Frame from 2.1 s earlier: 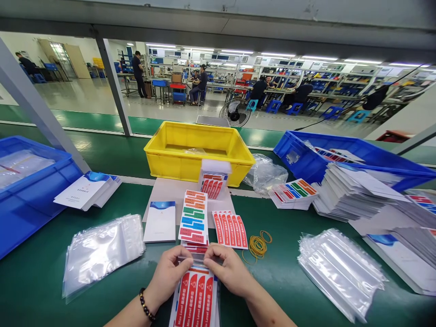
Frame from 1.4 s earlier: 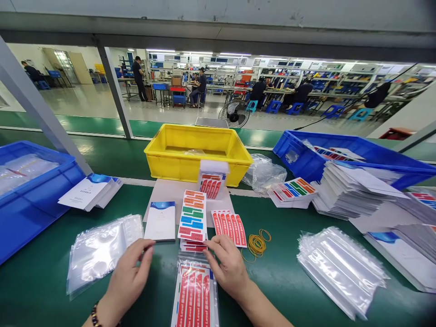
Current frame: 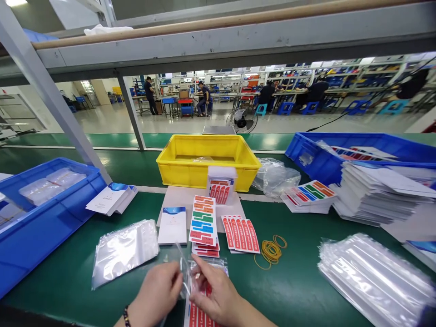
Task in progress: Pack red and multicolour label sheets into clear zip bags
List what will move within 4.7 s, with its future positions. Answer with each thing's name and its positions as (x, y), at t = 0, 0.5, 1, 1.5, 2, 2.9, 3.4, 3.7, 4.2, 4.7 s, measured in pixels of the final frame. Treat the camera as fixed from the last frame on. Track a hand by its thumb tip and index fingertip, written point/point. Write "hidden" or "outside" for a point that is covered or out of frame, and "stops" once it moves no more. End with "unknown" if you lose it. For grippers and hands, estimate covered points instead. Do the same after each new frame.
clear zip bag: (176, 277) (181, 268) (207, 286) (202, 289) (201, 294) (210, 289) stops
white and blue booklet: (173, 224) (173, 224) (173, 224) (173, 224) (171, 224) (169, 282) (167, 260) hidden hidden hidden
multicolour label sheet: (204, 220) (204, 220) (204, 220) (204, 220) (204, 220) (201, 218) (179, 281) (194, 275) (193, 257) (200, 263)
red label sheet: hidden hidden hidden hidden hidden (240, 231) (240, 231) (241, 233) (211, 249) (206, 265)
left hand: (178, 270)/(175, 283) (201, 257)/(195, 274) (203, 268)/(192, 284) (193, 273)/(198, 271) (179, 284)/(176, 298) (167, 267)/(175, 269) (176, 263)/(185, 270) (193, 254)/(201, 260) (195, 237)/(205, 247) (207, 259)/(214, 259)
right hand: (193, 290)/(188, 258) (202, 278)/(193, 263) (213, 258)/(213, 269) (207, 277)/(202, 285) (177, 249)/(172, 240) (204, 236)/(200, 228) (222, 251)/(216, 247) (247, 226)/(249, 221) (223, 238)/(223, 240) (218, 243)/(214, 235)

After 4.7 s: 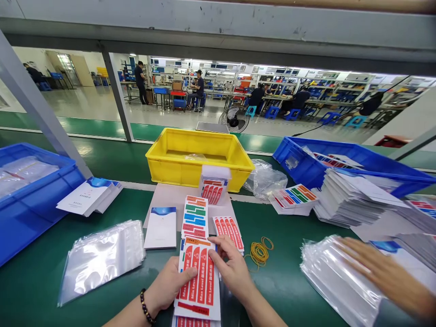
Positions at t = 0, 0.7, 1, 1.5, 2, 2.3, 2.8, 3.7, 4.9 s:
clear zip bag: (198, 299) (195, 299) (196, 307) (196, 310) (195, 306) (198, 302) (195, 304) (193, 314) (193, 314)
red label sheet: (198, 275) (223, 230) (210, 247) (212, 254) (195, 315) (199, 309) (196, 312) (187, 315) hidden
clear zip bag: (102, 259) (102, 259) (102, 259) (102, 259) (102, 259) (102, 259) (102, 259) (102, 259) (170, 283)
left hand: (200, 270)/(206, 268) (193, 272)/(192, 283) (197, 274)/(200, 284) (198, 277)/(197, 285) (196, 263)/(195, 271) (198, 266)/(193, 261) (195, 265)/(191, 271) (162, 243)/(172, 243) (187, 276)/(176, 298)
right hand: (211, 250)/(207, 240) (238, 229)/(238, 228) (226, 237)/(226, 234) (225, 239)/(225, 238) (205, 271)/(206, 278) (207, 268)/(202, 264) (203, 266)/(205, 272) outside/(163, 295) (193, 284)/(182, 264)

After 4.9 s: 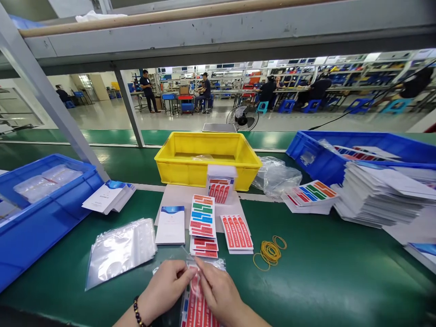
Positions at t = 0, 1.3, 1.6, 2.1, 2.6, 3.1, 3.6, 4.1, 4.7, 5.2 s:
clear zip bag: (178, 272) (187, 271) (200, 286) (195, 295) (232, 287) stops
white and blue booklet: (171, 224) (171, 224) (171, 224) (171, 224) (164, 233) (172, 265) (175, 274) (217, 246) (214, 241) (214, 241)
multicolour label sheet: (203, 216) (203, 216) (203, 216) (203, 216) (203, 216) (204, 216) (200, 234) (197, 273) (197, 265) (197, 264)
left hand: (194, 268)/(184, 287) (193, 259)/(185, 275) (189, 278)/(194, 283) (185, 287)/(183, 300) (157, 244)/(177, 261) (169, 258)/(178, 255) (171, 253)/(186, 256) (198, 253)/(203, 257) (198, 248)/(201, 253) (198, 249)/(201, 253)
right hand: (201, 277)/(190, 258) (201, 282)/(194, 274) (204, 281)/(204, 291) (179, 258)/(174, 255) (173, 247)/(169, 251) (208, 202)/(209, 198) (210, 212)/(211, 218) (238, 222)/(239, 230) (240, 229)/(249, 235) (240, 228)/(249, 234)

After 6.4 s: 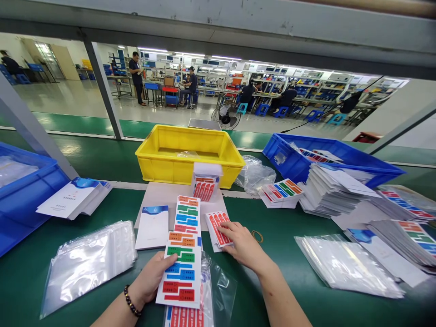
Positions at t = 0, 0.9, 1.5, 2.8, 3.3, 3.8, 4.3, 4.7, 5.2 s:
clear zip bag: (217, 292) (217, 292) (217, 292) (217, 292) (217, 292) (188, 295) (188, 302) (183, 299) (186, 297)
red label sheet: (219, 228) (220, 228) (226, 231) (183, 262) (185, 267) (208, 227) (196, 250) (182, 307) (186, 305)
left hand: (183, 254)/(187, 257) (184, 255)/(186, 258) (182, 253)/(186, 255) (184, 255)/(191, 258) (187, 259)/(194, 261) (184, 272)/(184, 283) (187, 269)/(188, 277) (185, 260)/(185, 267) (187, 259)/(179, 266)
right hand: (228, 245)/(216, 229) (225, 244)/(217, 232) (229, 230)/(231, 233) (194, 254)/(200, 261) (196, 250)/(201, 249) (223, 225)/(224, 222) (208, 237)/(211, 234) (195, 262)/(197, 268) (196, 265)/(194, 263)

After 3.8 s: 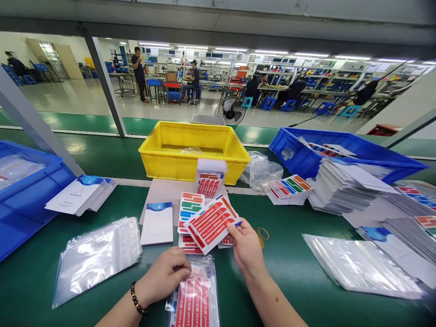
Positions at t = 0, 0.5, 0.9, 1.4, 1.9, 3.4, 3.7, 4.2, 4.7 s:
clear zip bag: (193, 291) (193, 298) (188, 295) (191, 293) (191, 290) (188, 301) stops
red label sheet: (213, 223) (201, 246) (187, 302) (191, 300) (191, 296) (183, 315) (183, 315) (183, 315) hidden
clear zip bag: (99, 258) (99, 258) (99, 258) (99, 258) (99, 258) (99, 258) (99, 258) (95, 262) (160, 268)
left hand: (189, 268)/(189, 278) (192, 265)/(193, 273) (190, 256)/(190, 263) (191, 255)/(183, 262) (186, 249)/(180, 257) (160, 243)/(166, 248) (122, 248)/(125, 255) (118, 266)/(112, 280) (178, 256)/(175, 273)
right hand: (228, 221)/(229, 219) (213, 233)/(215, 230) (199, 258)/(201, 264) (201, 262)/(199, 259) (203, 255)/(204, 259) outside/(165, 281) outside/(163, 284) (182, 284)/(176, 276) (186, 275)/(172, 249)

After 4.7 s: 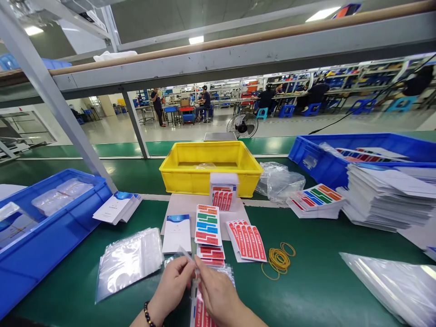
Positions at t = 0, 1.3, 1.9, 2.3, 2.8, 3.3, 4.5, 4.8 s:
clear zip bag: (181, 271) (188, 285) (176, 308) (173, 307) (236, 291) stops
white and blue booklet: (177, 233) (177, 233) (177, 233) (174, 235) (175, 289) (208, 286) (217, 244) (217, 244)
multicolour label sheet: (208, 224) (208, 224) (208, 224) (208, 224) (208, 224) (208, 225) (203, 270) (202, 270)
left hand: (195, 260)/(193, 277) (189, 270)/(193, 269) (167, 305)/(169, 315) (167, 280)/(169, 299) (172, 280)/(184, 280) (205, 283)/(212, 292) (202, 251)/(205, 258) (202, 251)/(206, 255)
right hand: (204, 283)/(191, 256) (204, 277)/(196, 282) (183, 264)/(177, 261) (177, 253)/(180, 252) (220, 240)/(214, 240) (216, 238)/(212, 235) (251, 246)/(246, 241) (255, 256)/(246, 243)

